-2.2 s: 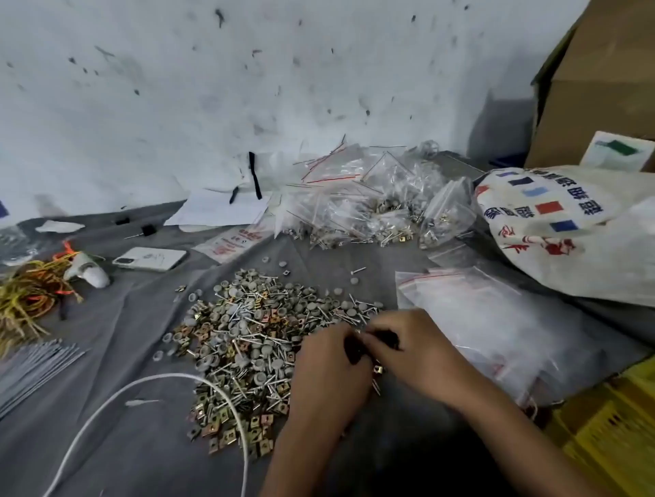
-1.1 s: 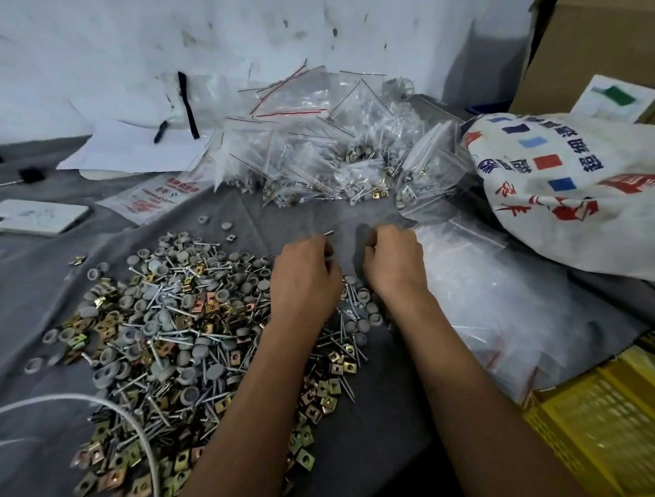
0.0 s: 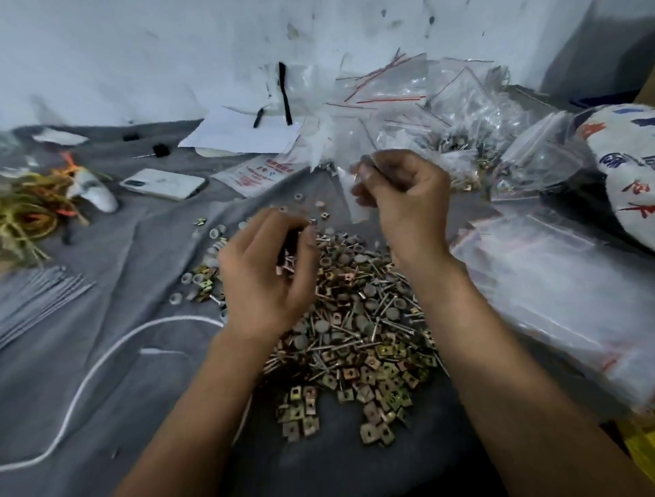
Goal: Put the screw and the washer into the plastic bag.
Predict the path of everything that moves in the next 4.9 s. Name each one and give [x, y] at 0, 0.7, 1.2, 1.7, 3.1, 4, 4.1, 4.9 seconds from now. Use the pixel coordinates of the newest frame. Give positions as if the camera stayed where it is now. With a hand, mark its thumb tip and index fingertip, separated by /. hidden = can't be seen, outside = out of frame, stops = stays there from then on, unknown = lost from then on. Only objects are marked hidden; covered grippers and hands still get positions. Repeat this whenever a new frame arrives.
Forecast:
small clear zip bag: [354, 169] [277, 235] [272, 239] [274, 232] [245, 232] [263, 225] [263, 227] [250, 220]
silver screw: hidden hidden hidden hidden hidden [281, 234] [265, 258] hidden
left hand: [300, 221]/[304, 232] [260, 235]/[264, 252] [248, 223]/[237, 241] [261, 231]/[267, 245] [231, 248]/[232, 242] [258, 244]/[256, 251] [261, 245]/[257, 252] [252, 238]/[246, 247]
right hand: [362, 169]/[365, 161] [274, 243]/[280, 242] [276, 237]/[284, 239] [280, 229]/[280, 236] [278, 279]/[301, 258] [288, 235]/[286, 226] [266, 248]/[264, 240] [255, 251]/[260, 252]

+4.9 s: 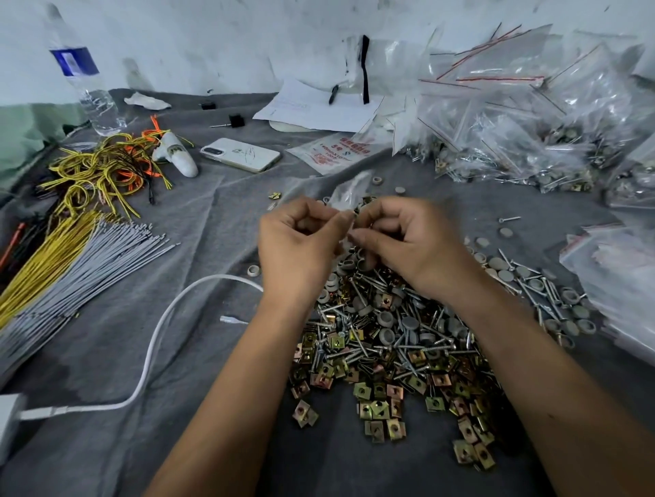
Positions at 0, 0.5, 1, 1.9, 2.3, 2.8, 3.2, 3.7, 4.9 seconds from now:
small clear zip bag: [349, 197] [355, 220] [353, 214] [332, 195] [346, 207] [298, 212] [312, 215] [313, 224] [324, 221]
left hand: [346, 217]/[341, 226] [337, 224]/[337, 227] [336, 228]/[335, 230] [352, 207]/[345, 227] [331, 223]/[327, 218] [281, 207]/[276, 207] [307, 216]/[304, 226] [334, 233]/[296, 227] [317, 221]/[322, 240]
right hand: [350, 231]/[354, 233] [370, 224]/[373, 229] [378, 214]/[379, 220] [362, 225]/[356, 216] [351, 227]/[341, 204] [359, 298]/[369, 275] [366, 255]/[361, 248] [359, 229]/[347, 217] [377, 277]/[376, 268]

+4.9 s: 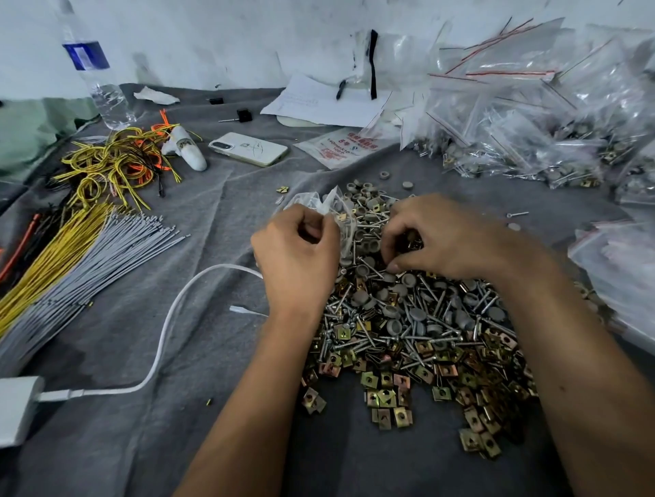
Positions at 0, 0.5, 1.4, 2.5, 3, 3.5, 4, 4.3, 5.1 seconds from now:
small clear zip bag: [334, 213] [335, 213] [335, 214] [334, 208] [322, 206] [313, 207] [333, 210] [326, 209] [328, 210]
silver screw: hidden hidden [372, 274] [352, 209] [333, 218] hidden hidden hidden hidden
silver screw: hidden hidden hidden hidden hidden [343, 296] [342, 217] hidden hidden
left hand: [326, 214]/[331, 232] [327, 213]/[331, 231] [323, 212]/[328, 228] [322, 211]/[327, 227] [307, 211]/[314, 224] [295, 209]/[303, 220] [322, 209]/[327, 222] [305, 209]/[312, 219] [310, 208]/[318, 220]
right hand: [385, 269]/[384, 261] [359, 281]/[383, 271] [371, 279]/[381, 275] [363, 208]/[355, 196] [336, 222]/[338, 217] [340, 300]/[341, 302] [345, 221]/[341, 214] [350, 213]/[348, 200] [340, 212]/[337, 205]

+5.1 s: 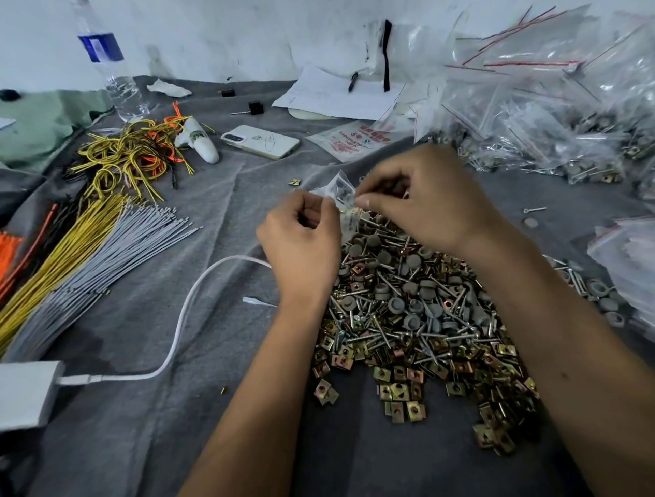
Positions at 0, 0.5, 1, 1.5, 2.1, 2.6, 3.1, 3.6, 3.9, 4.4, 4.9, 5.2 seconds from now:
small clear zip bag: [342, 202] [334, 198] [334, 196] [346, 202] [344, 203] [340, 201] [346, 202] [355, 211] [350, 207] stops
left hand: [324, 200]/[332, 212] [316, 200]/[325, 211] [318, 199]/[326, 211] [332, 201]/[339, 211] [326, 204]/[335, 213] [324, 202]/[332, 214] [332, 202]/[341, 214] stops
right hand: [355, 204]/[352, 197] [359, 274]/[354, 265] [362, 263]/[371, 260] [358, 210]/[353, 202] [366, 282]/[352, 276] [359, 267]/[353, 270] [364, 209]/[351, 204] [362, 197]/[358, 202] [352, 210]/[358, 205] [362, 214]/[356, 208] [363, 213]/[360, 206] [354, 207]/[354, 205]

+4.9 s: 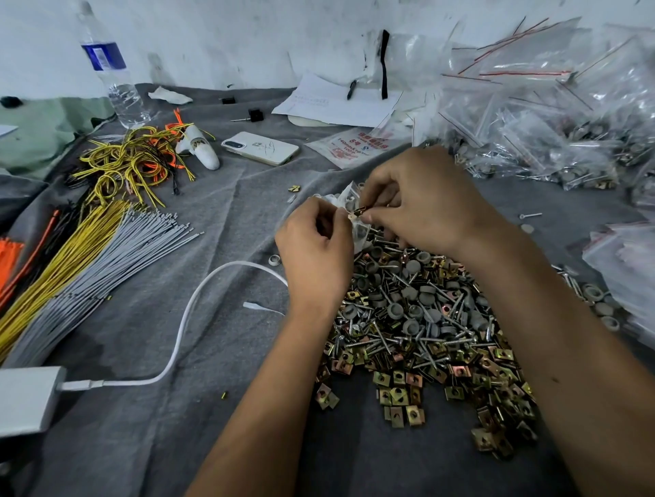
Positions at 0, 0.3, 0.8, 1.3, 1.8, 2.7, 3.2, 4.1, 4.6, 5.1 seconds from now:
left hand: [336, 211]/[344, 225] [335, 210]/[343, 223] [328, 210]/[336, 224] [328, 210]/[336, 223] [332, 212]/[337, 224] [321, 208]/[329, 219] [330, 211]/[337, 223] stops
right hand: [362, 219]/[359, 212] [353, 213]/[354, 211] [379, 261]/[373, 251] [383, 262]/[380, 255] [374, 218]/[378, 214] [373, 249]/[361, 239] [365, 211]/[361, 201] [362, 215]/[362, 212] [359, 206]/[355, 196] [350, 210]/[357, 204]

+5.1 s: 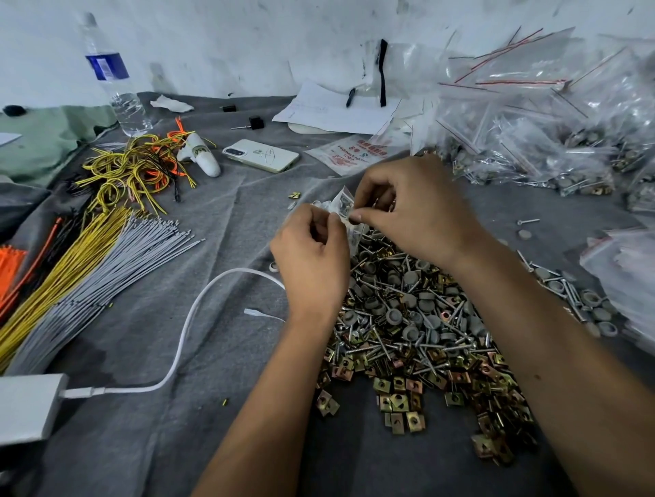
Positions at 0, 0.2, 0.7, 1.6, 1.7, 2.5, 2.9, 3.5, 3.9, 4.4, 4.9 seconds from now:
small clear zip bag: [346, 214] [347, 216] [347, 215] [347, 214] [347, 213] [342, 208] [339, 200] [390, 198] [424, 191] [395, 239] [403, 269]
left hand: [329, 216]/[334, 231] [328, 216]/[333, 231] [327, 218]/[335, 230] [327, 217]/[336, 229] [327, 216]/[336, 228] [330, 211]/[337, 221] [301, 197]/[315, 204] [369, 220]/[375, 228] [402, 236]/[394, 251] [357, 217]/[355, 223] [357, 218]/[356, 221]
right hand: [349, 217]/[356, 211] [349, 210]/[355, 204] [375, 244]/[364, 225] [375, 222]/[365, 213] [373, 228]/[364, 220] [349, 224]/[348, 224] [357, 201]/[355, 201] [432, 120]/[418, 129] [486, 105]/[487, 83] [395, 216]/[394, 219] [413, 205]/[409, 207]

